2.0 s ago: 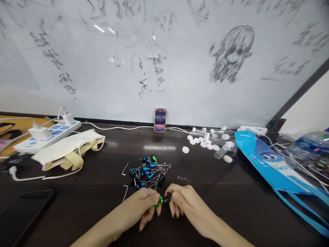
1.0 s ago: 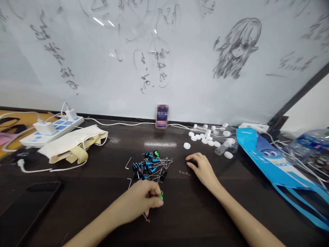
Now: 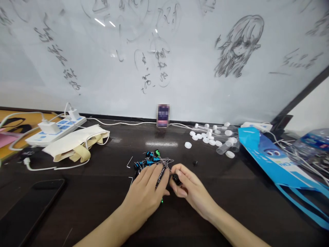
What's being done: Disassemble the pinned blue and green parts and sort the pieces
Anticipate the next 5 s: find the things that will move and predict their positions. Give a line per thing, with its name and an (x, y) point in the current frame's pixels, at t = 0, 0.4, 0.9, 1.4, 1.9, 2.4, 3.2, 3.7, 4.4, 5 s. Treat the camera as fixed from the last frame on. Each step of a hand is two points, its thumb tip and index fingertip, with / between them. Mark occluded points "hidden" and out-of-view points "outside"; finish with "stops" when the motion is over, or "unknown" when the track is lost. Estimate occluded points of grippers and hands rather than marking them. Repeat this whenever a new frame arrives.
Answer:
black clamp with bent wire: (176, 179) (173, 182) (169, 185) (168, 184) (168, 185) (167, 184) (168, 186) (167, 182) (167, 184) (161, 180)
left hand: (166, 184)/(168, 171) (169, 198)/(175, 192) (165, 190)/(167, 188) (166, 190)/(165, 191) (163, 189)/(163, 188) (163, 190)/(163, 188) (165, 187)/(163, 186) (166, 186)/(162, 186) (165, 186)/(162, 187) (160, 179)/(158, 189)
right hand: (178, 169)/(173, 174) (170, 180)/(168, 185) (173, 181)/(175, 194) (171, 185)/(171, 183) (173, 181)/(173, 188) (172, 187)/(174, 180) (174, 179)/(172, 188) (171, 183)/(170, 175) (172, 186)/(170, 175) (174, 180)/(175, 180)

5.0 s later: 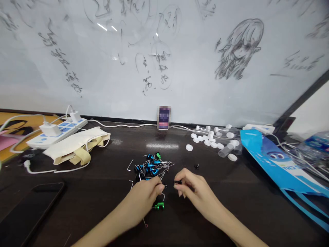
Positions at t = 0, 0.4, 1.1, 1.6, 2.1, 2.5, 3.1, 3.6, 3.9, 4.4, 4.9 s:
black clamp with bent wire: (162, 185) (163, 190) (160, 196) stops
black thumbscrew: (178, 183) (201, 160) hidden hidden hidden (200, 170) stops
green clamp with bent wire: (158, 156) (158, 156) (158, 156) (165, 152) (170, 162) (158, 172) (156, 172) (158, 174) (158, 174) (156, 171) (156, 172)
left hand: (161, 183)/(159, 193) (160, 188)/(160, 193) (156, 174)/(153, 179) (156, 179)/(159, 172) (159, 178)/(159, 166) (156, 176)/(160, 176) (153, 175)/(157, 175) (151, 176)/(156, 175) (152, 176)/(156, 174) (151, 174)/(156, 174) (152, 172)/(156, 173)
right hand: (176, 184)/(177, 184) (201, 161)/(201, 164) (168, 153)/(166, 155) (165, 147)/(165, 150) (170, 154)/(175, 161) (161, 166)/(165, 175) (160, 171)/(164, 174) (161, 172)/(162, 179) (162, 169)/(164, 179) (160, 179)/(164, 168) (163, 170)/(165, 170)

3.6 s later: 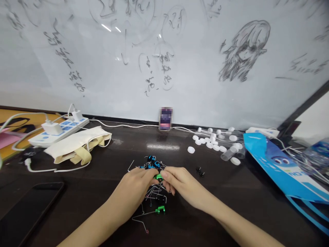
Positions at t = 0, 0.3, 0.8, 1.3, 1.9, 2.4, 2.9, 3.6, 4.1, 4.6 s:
green clamp with bent wire: (159, 177) (160, 177) (158, 173) (158, 174) (157, 173) (159, 176) (160, 180) (160, 182) (162, 188) (176, 189)
black thumbscrew: hidden hidden (163, 175) (164, 175) (163, 175) (165, 176) (164, 177) (194, 148) (202, 162) (212, 178)
left hand: (153, 179)/(158, 177) (153, 178)/(158, 176) (152, 176)/(157, 176) (154, 175)/(157, 175) (154, 175)/(157, 176) (155, 176)/(158, 178) (160, 179)/(152, 190) (159, 182)/(156, 189) (161, 188)/(160, 192) (134, 160)/(138, 162)
right hand: (163, 175)/(164, 182) (164, 171)/(165, 182) (161, 182)/(165, 170) (165, 172)/(167, 173) (163, 179)/(164, 164) (164, 171)/(165, 176) (164, 172)/(165, 182) (199, 152)/(196, 153) (205, 171)/(203, 167) (172, 194)/(171, 192)

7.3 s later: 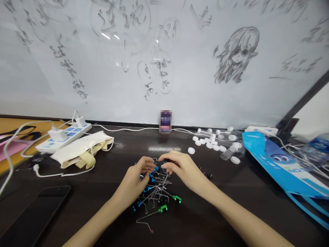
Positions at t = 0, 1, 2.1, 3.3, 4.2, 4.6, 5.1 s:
blue clamp with bent wire: (160, 167) (158, 169) (156, 171) (154, 171) (155, 171) (156, 172) (155, 169)
left hand: (149, 174)/(155, 163) (162, 181)/(163, 177) (151, 172)/(155, 168) (149, 170)/(155, 165) (150, 172)/(155, 167) stops
right hand: (164, 164)/(159, 163) (158, 163)/(164, 173) (162, 160)/(162, 173) (160, 169)/(160, 171) (162, 166)/(163, 166) (162, 165)/(164, 173) (160, 169)/(161, 168)

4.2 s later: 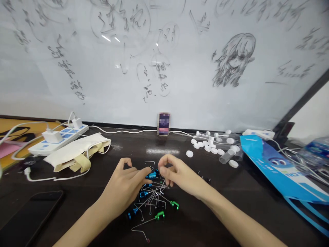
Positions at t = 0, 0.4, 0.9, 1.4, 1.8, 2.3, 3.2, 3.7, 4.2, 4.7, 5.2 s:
blue clamp with bent wire: (152, 175) (153, 176) (152, 173) (151, 172) (152, 174) (149, 177) (151, 180) (150, 179) (146, 187) (151, 184) (147, 169)
black thumbscrew: (158, 174) (159, 176) (157, 172) (157, 170) (157, 172) (155, 175) (158, 178) (158, 177) (164, 168) (170, 160) (176, 152)
left hand: (146, 176)/(152, 171) (147, 178)/(152, 172) (148, 175)/(151, 173) (147, 174)/(146, 183) (150, 176)/(146, 188) (149, 174)/(148, 192) (151, 177)/(151, 193) (151, 176)/(148, 192) (147, 183)/(136, 199) (153, 180)/(152, 195) (149, 169)/(145, 182)
right hand: (159, 170)/(160, 171) (159, 170)/(161, 177) (157, 174)/(158, 172) (156, 176)/(157, 165) (156, 172)/(157, 168) (155, 179)/(152, 168) (159, 174)/(156, 180) (156, 182)/(151, 168) (157, 188)/(151, 186) (159, 185)/(155, 183) (179, 153)/(172, 151)

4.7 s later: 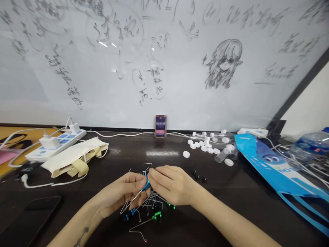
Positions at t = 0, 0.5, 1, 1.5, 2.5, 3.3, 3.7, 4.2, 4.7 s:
blue clamp with bent wire: (147, 184) (142, 170) (128, 168) (126, 172) hidden hidden hidden hidden hidden
black thumbscrew: (163, 160) (169, 152) (210, 173) (208, 173) (202, 175) stops
blue clamp with bent wire: hidden (153, 175) (153, 175) (153, 175) (168, 159) (167, 158) (167, 158) hidden hidden
blue clamp with bent wire: hidden hidden hidden hidden (152, 175) (153, 177) (158, 163) (162, 159) (161, 158)
left hand: (148, 180)/(147, 194) (144, 170)/(141, 182) (129, 171)/(129, 169) (124, 173)/(126, 172) (140, 177)/(142, 173) (132, 181)/(139, 178) (124, 175)/(129, 175) (128, 167)/(131, 167) unknown
right hand: (154, 185)/(150, 183) (172, 154)/(166, 152) (210, 171)/(210, 174) (172, 163)/(169, 168) (170, 161)/(168, 160) (155, 180)/(152, 178) (158, 167)/(157, 166) (162, 161)/(161, 160) (163, 160)/(160, 159)

